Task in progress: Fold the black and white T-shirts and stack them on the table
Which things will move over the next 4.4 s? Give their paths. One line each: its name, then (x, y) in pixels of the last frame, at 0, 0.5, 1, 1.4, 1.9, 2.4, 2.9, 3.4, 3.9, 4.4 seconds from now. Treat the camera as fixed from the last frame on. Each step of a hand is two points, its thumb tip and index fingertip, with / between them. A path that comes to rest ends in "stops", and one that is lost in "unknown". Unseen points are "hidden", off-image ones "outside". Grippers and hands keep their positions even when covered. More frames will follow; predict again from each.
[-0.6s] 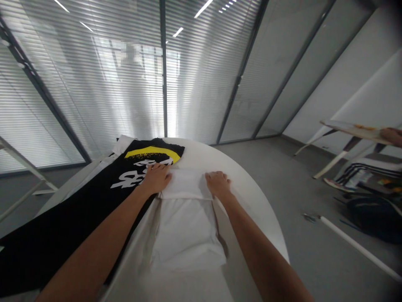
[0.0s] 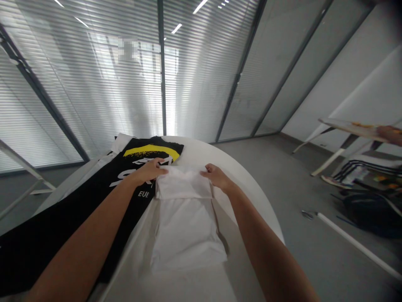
white T-shirt: (187, 215) (184, 197) (183, 185) (182, 190) (181, 192) (181, 183) stops
left hand: (168, 172)/(166, 163) (168, 164)/(166, 162) (160, 173)/(162, 167) (153, 181)/(159, 180) (164, 184)/(157, 185) (168, 179)/(164, 171) (165, 179)/(166, 169) (164, 198)/(170, 170) (169, 178)/(168, 168) (172, 193)/(169, 167)
right hand: (200, 173)/(203, 172) (203, 165)/(207, 165) (209, 174)/(205, 159) (212, 185)/(204, 182) (204, 191)/(204, 188) (205, 195)/(200, 180) (196, 199)/(199, 175) (190, 191)/(191, 183) (182, 199)/(189, 178) (195, 188)/(193, 179)

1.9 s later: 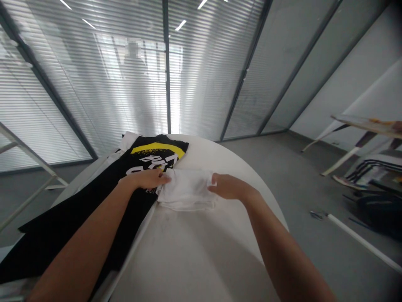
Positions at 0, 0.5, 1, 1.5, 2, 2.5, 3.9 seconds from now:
white T-shirt: (187, 189) (187, 180) stops
left hand: (170, 180)/(163, 181) (173, 175)/(169, 168) (171, 175)/(172, 166) (170, 193)/(175, 167) (175, 175)/(173, 165) (177, 189)/(175, 165) (163, 189)/(165, 192)
right hand: (209, 188)/(209, 185) (210, 192)/(205, 177) (201, 196)/(204, 172) (195, 188)/(196, 180) (187, 196)/(194, 175) (200, 185)/(198, 177) (211, 196)/(203, 180)

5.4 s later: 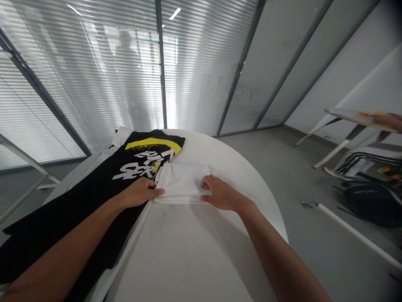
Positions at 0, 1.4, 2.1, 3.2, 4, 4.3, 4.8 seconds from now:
white T-shirt: (182, 183) (183, 189) (183, 189) (182, 191) (181, 193) (174, 194) (194, 194)
left hand: (165, 191)/(150, 197) (160, 166)/(159, 173) (163, 166)/(160, 174) (158, 197)/(148, 202) (167, 184)/(166, 168) (155, 177)/(159, 167) (150, 177)/(152, 170)
right hand: (205, 197)/(204, 189) (209, 171)/(209, 178) (209, 167)/(209, 173) (212, 188)/(220, 193) (203, 180)/(204, 171) (176, 197)/(168, 184) (197, 192)/(192, 179)

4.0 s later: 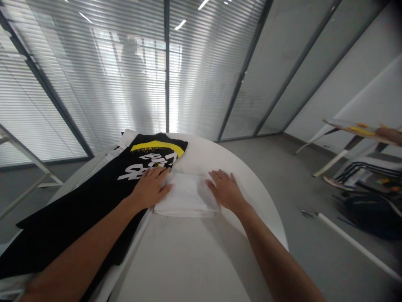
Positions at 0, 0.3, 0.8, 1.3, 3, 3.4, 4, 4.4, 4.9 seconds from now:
white T-shirt: (187, 195) (183, 195) (201, 195) (251, 183) (257, 185) stops
black T-shirt with yellow and white print: (107, 201) (107, 201) (107, 201) (107, 201) (107, 201) (104, 204) (96, 212) (127, 202) (162, 213)
left hand: (172, 186)/(171, 170) (160, 179)/(164, 169) (155, 178)/(157, 172) (155, 178)/(157, 171) (127, 166)/(126, 166) unknown
right hand: (206, 183)/(207, 175) (181, 199)/(172, 186) (201, 195)/(196, 182) (242, 176)/(242, 170) (189, 192)/(188, 181) (189, 192)/(188, 181) (182, 188)/(177, 185) (226, 169)/(211, 174) (228, 199)/(228, 205)

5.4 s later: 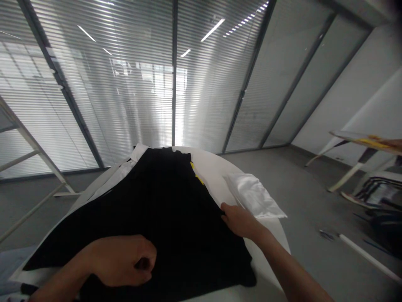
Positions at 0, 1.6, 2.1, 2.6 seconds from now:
black T-shirt with yellow and white print: (173, 226) (184, 208) (184, 213) (185, 215)
left hand: (147, 274)/(147, 278) (141, 160)/(140, 162) (175, 170)/(177, 163) (179, 179)/(180, 171)
right hand: (225, 216)/(223, 215) (236, 163)/(235, 165) (200, 171)/(203, 165) (214, 170)/(219, 166)

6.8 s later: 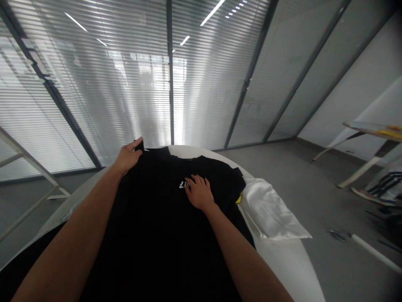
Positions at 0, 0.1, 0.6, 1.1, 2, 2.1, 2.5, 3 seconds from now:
black T-shirt with yellow and white print: (175, 228) (175, 228) (180, 229) (179, 228) (178, 219) (177, 220) (181, 226) (183, 228)

